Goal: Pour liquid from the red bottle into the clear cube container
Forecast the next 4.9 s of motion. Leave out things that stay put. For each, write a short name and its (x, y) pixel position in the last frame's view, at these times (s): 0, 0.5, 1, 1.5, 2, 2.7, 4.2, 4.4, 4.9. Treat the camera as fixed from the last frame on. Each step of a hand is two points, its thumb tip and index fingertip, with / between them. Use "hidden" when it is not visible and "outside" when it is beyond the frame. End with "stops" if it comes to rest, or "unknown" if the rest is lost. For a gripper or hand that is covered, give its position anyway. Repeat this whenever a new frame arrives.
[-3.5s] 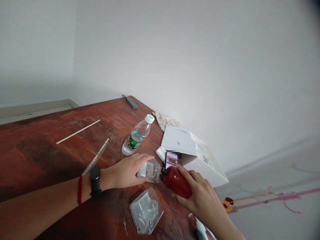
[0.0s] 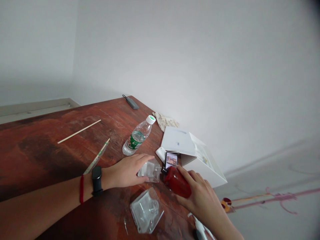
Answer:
red translucent bottle: (177, 181) (174, 184) (168, 186) stops
left hand: (147, 181)/(156, 159) (146, 178)/(155, 158) (147, 175)/(152, 157) (146, 171)/(151, 155) (143, 169)/(149, 154) (140, 170)/(147, 155) stops
right hand: (178, 191)/(176, 168) (171, 193)/(175, 170) (161, 195)/(171, 175) (160, 197)/(171, 175) (159, 201)/(170, 174) (159, 200)/(170, 173) stops

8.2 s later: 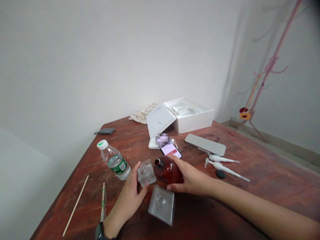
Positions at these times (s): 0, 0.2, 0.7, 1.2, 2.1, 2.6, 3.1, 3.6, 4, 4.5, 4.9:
red translucent bottle: (169, 171) (168, 171) (168, 171) (169, 172) (168, 172) (168, 172) (169, 172) (178, 159) (178, 157) (176, 159) (175, 171)
right hand: (168, 192)/(163, 159) (168, 192)/(163, 158) (168, 192)/(163, 158) (168, 192)/(163, 159) (168, 192)/(163, 158) (168, 191)/(163, 159) (168, 192)/(163, 159) (176, 158)/(171, 149) (174, 155)/(171, 147) (169, 172)/(172, 147) (172, 193)/(170, 158)

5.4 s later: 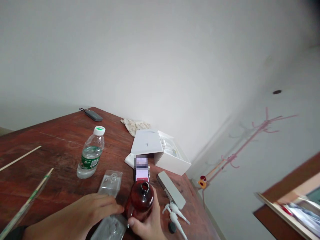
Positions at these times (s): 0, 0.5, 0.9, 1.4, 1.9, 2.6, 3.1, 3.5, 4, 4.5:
large clear cube container: (111, 229) (110, 232) (110, 234) stops
right hand: (125, 234)/(144, 184) (131, 223)/(147, 186) (128, 220)/(144, 184) (126, 219)/(141, 184) (126, 219)/(140, 183) (126, 225)/(140, 184) (126, 223)/(140, 183) stops

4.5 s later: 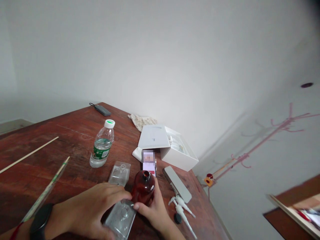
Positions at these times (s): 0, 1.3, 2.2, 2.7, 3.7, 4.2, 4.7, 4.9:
red translucent bottle: (143, 188) (152, 202) (155, 208) (155, 207) stops
large clear cube container: (121, 219) (121, 205) (120, 211) stops
left hand: outside/(130, 203) (123, 231)/(133, 174) (120, 236)/(136, 179) (124, 237)/(135, 193) (124, 234)/(135, 192) (121, 236)/(134, 192) stops
right hand: (134, 211)/(146, 174) (145, 227)/(150, 184) (153, 233)/(149, 190) (157, 228)/(148, 189) (162, 226)/(148, 188) stops

